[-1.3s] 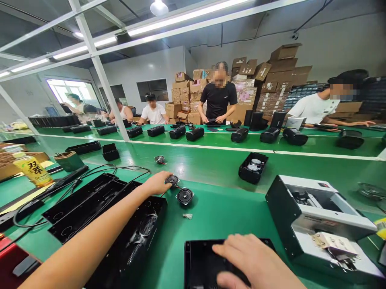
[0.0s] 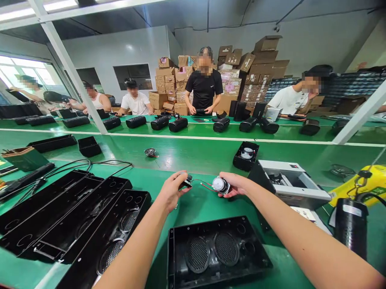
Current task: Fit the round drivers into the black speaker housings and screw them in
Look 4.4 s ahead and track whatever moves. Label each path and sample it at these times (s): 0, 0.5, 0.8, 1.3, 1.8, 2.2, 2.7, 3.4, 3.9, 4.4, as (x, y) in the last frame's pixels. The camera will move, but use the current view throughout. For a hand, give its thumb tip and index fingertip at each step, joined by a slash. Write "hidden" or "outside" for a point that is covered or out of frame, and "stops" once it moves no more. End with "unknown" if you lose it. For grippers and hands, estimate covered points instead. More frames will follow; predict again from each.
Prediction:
round speaker driver with red wire: (186, 181) (177, 202) (179, 192) (184, 201) (183, 198) (194, 244) (198, 251) (201, 250) stops
round speaker driver with red wire: (221, 185) (222, 187) (221, 188) (225, 193) (228, 199) (232, 240) (229, 247) stops
left hand: (187, 172)/(186, 172) (185, 199)/(182, 195) (186, 187)/(183, 185) (185, 200)/(181, 195) (186, 201)/(183, 194) (185, 256)/(200, 232) (193, 263)/(202, 249) (202, 261)/(204, 249) (200, 254)/(201, 253) (203, 255)/(203, 257)
right hand: (210, 181)/(212, 186) (220, 180)/(224, 175) (222, 193)/(219, 184) (226, 198)/(223, 188) (236, 208)/(223, 187) (244, 249)/(227, 227) (238, 259)/(223, 238) (234, 253)/(223, 238) (236, 261)/(222, 239) (235, 261)/(222, 239)

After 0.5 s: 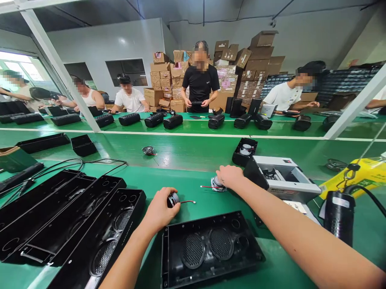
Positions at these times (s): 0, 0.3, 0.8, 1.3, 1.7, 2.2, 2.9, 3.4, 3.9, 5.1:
black speaker housing: (210, 248) (210, 248) (210, 248) (210, 248) (210, 248) (210, 248) (210, 248) (210, 248) (210, 248) (215, 235)
round speaker driver with red wire: (173, 200) (175, 189) (180, 198) (179, 195) (188, 241) (193, 247) (196, 247) (197, 245) (197, 246) (197, 241)
round speaker driver with red wire: (218, 184) (217, 184) (221, 189) (223, 195) (227, 235) (224, 242) (223, 240) (223, 241) (223, 240) (225, 236)
left hand: (181, 196)/(178, 192) (182, 185)/(179, 183) (181, 198)/(177, 192) (182, 198)/(179, 192) (180, 254)/(194, 229) (189, 259)/(197, 246) (197, 257)/(199, 245) (195, 251)/(196, 250) (197, 251)/(198, 253) (207, 274)/(212, 233)
right hand: (216, 177)/(220, 172) (218, 190)/(215, 181) (222, 194)/(219, 184) (231, 204)/(218, 184) (239, 244)/(222, 223) (232, 253)/(218, 233) (229, 248)/(218, 234) (230, 255)/(217, 235) (230, 256)/(217, 234) unknown

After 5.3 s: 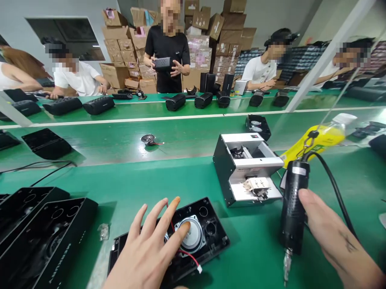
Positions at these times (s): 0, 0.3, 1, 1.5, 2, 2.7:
black electric screwdriver: (294, 207) (334, 217) hidden hidden hidden (279, 177)
black speaker housing: (170, 246) (170, 243) (171, 239) (190, 241) (193, 241) (194, 239)
round speaker driver with red wire: (157, 249) (160, 245) hidden hidden (182, 238) (183, 237)
round speaker driver with red wire: (190, 234) (190, 235) (192, 232) (208, 239) (209, 239) (212, 239)
left hand: (187, 284)/(187, 226) (166, 266)/(186, 229) (168, 251)/(191, 226) (179, 260)/(209, 234) (189, 270)/(210, 236) (192, 264)/(211, 237)
right hand: (292, 195)/(280, 188) (334, 192)/(299, 186) unknown

